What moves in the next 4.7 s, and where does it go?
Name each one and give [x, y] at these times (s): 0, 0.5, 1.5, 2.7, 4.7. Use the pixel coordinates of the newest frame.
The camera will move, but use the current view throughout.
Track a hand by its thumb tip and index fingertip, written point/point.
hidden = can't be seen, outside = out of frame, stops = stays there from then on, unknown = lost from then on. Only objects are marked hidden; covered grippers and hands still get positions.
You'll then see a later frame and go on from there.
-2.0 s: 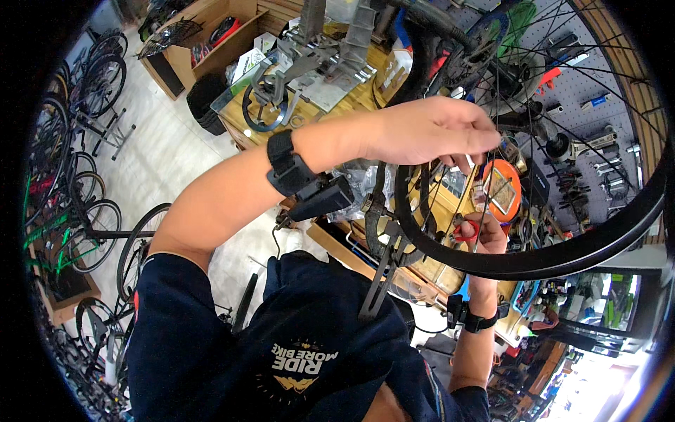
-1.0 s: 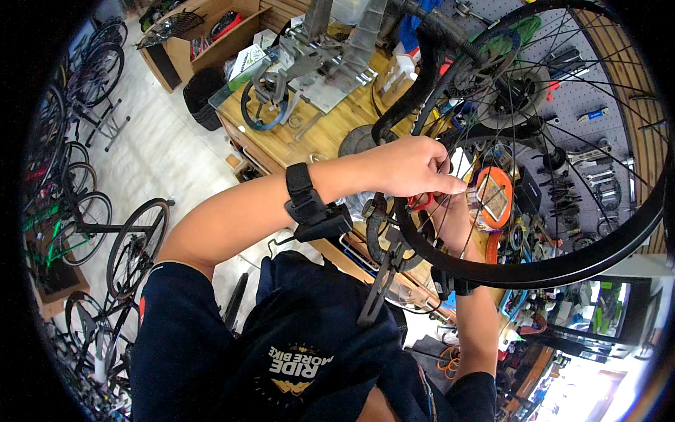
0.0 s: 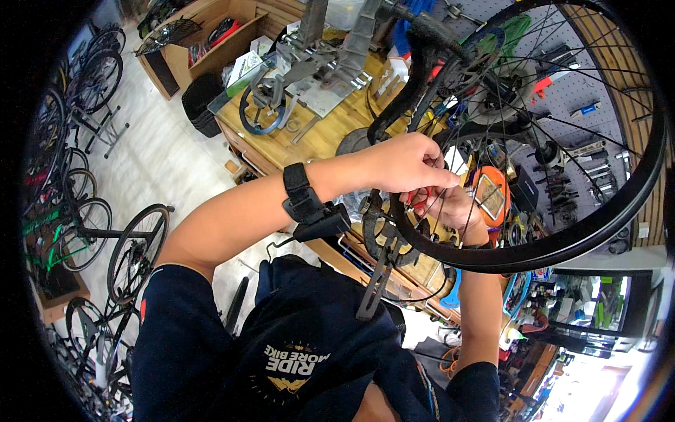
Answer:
red spoke wrench: [419, 197] [422, 193] [421, 190] [429, 213] [421, 198]
left hand: [455, 182]/[436, 184] [459, 185]/[437, 183] [444, 183]/[427, 175] [441, 182]/[426, 168] [433, 175]/[421, 165]
right hand: [428, 198]/[410, 182] [414, 202]/[413, 187] [403, 189]/[408, 175] [443, 195]/[429, 199] [412, 203]/[410, 195]

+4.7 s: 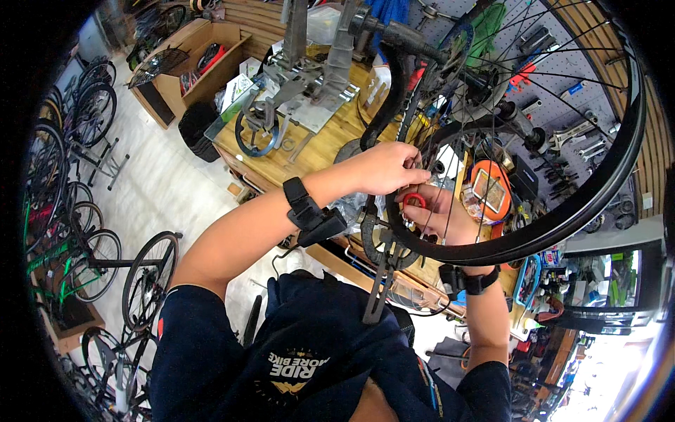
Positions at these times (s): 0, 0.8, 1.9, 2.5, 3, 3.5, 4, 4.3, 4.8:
left hand: [425, 177]/[413, 169] [430, 176]/[416, 170] [433, 180]/[420, 174] [432, 182]/[418, 175] [434, 180]/[421, 183] [434, 178]/[418, 180] stops
right hand: [406, 208]/[404, 200] [428, 181]/[427, 179] [422, 200]/[418, 195] [404, 205]/[411, 203] [424, 211]/[409, 205] [412, 207]/[408, 197] [427, 199]/[410, 200] [406, 196]/[410, 201] [408, 212]/[403, 203]

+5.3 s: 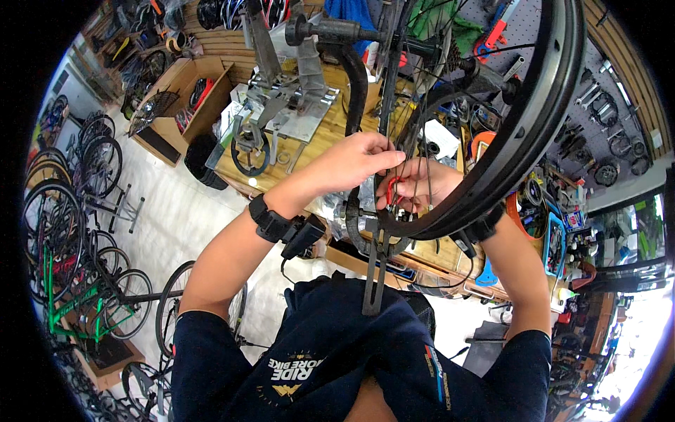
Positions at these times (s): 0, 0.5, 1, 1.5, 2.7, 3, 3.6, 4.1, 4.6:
black spoked bicycle wheel: [443, 72] [451, 80] [447, 74] [449, 71] [459, 75] [462, 80] [455, 75] [472, 85] [472, 85]
left hand: [399, 157]/[395, 162] [400, 157]/[391, 161] [399, 157]/[391, 162] [403, 158]/[394, 163] [406, 162]/[395, 166] [395, 178]/[379, 164] [403, 188]/[389, 192] [404, 191]/[386, 193] [405, 190]/[422, 189]
right hand: [398, 184]/[384, 192] [373, 190]/[376, 188] [381, 194]/[383, 187] [392, 189]/[395, 190] [384, 200]/[382, 200] [386, 200]/[388, 200] [391, 211]/[394, 192] [413, 204]/[410, 192] [441, 214]/[440, 208]

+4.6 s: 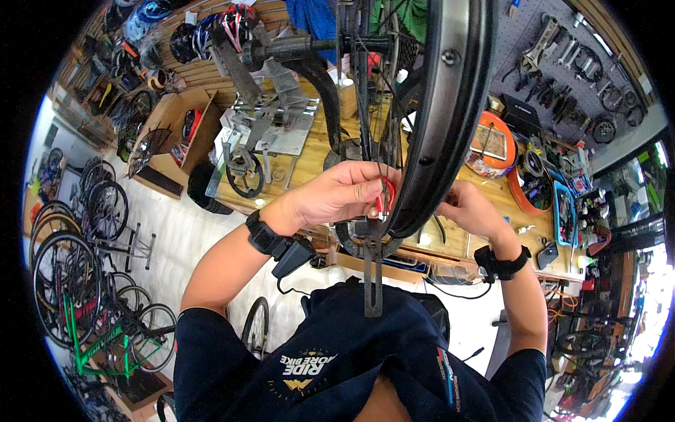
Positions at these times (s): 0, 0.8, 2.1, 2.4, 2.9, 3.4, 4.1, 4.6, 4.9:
black spoked bicycle wheel: [411, 69] [411, 69] [398, 73] [364, 56] [361, 59] [376, 63] [405, 68] [424, 66] [411, 63]
red spoke wrench: [384, 196] [380, 181] hidden [373, 188] [396, 161] [437, 188] [436, 204] [443, 206] [446, 210]
left hand: [382, 190]/[402, 185] [392, 190]/[365, 194] [379, 184]/[387, 183] [342, 141]/[347, 141] [363, 137]/[367, 141] [367, 190]/[360, 183] [376, 209]/[367, 213] [382, 210]/[379, 200] [379, 205]/[370, 197]
right hand: [432, 205]/[430, 199] [431, 211]/[431, 205] [380, 190]/[387, 183] [375, 191]/[377, 189] [401, 163]/[403, 166] [441, 188]/[434, 188] [441, 201]/[434, 201] [446, 204]/[441, 204] [450, 209]/[444, 207]

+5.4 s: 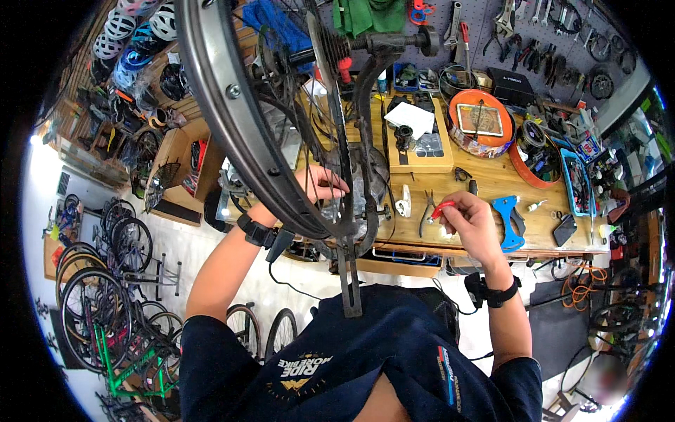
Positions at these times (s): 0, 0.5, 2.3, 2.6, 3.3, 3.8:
black spoked bicycle wheel: [285, 74] [288, 73] hidden hidden [343, 63] [322, 61]
red spoke wrench: [442, 209] [452, 214] [439, 230] [436, 225] [402, 207] [367, 189]
right hand: [445, 207]/[441, 206] [456, 211]/[453, 213] [441, 229]/[442, 234] [440, 225]/[440, 233] [436, 213]/[434, 203] [363, 183]/[361, 175]

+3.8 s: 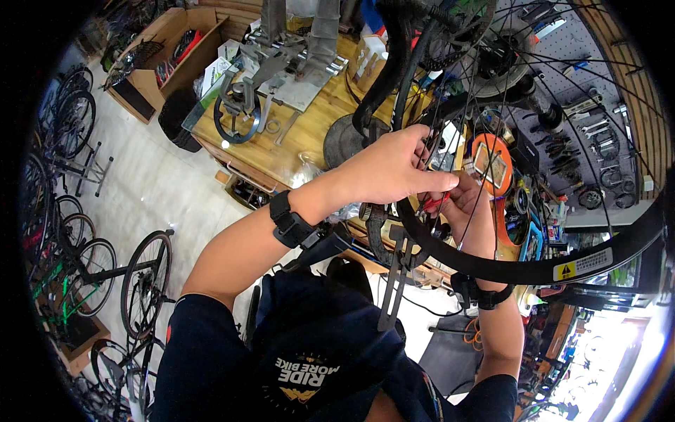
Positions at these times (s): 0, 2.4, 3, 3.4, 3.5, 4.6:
black spoked bicycle wheel: [512, 74] [515, 100] [515, 86] [515, 82] stops
left hand: [462, 186]/[434, 139] [447, 177]/[432, 172] [459, 182]/[428, 171] [452, 182]/[430, 174] [451, 179]/[428, 172] [452, 186]/[422, 171]
right hand: [439, 193]/[437, 181] [445, 209]/[421, 193] [416, 189]/[420, 180] [451, 190]/[444, 199] [452, 174]/[446, 181] [409, 192]/[409, 185]

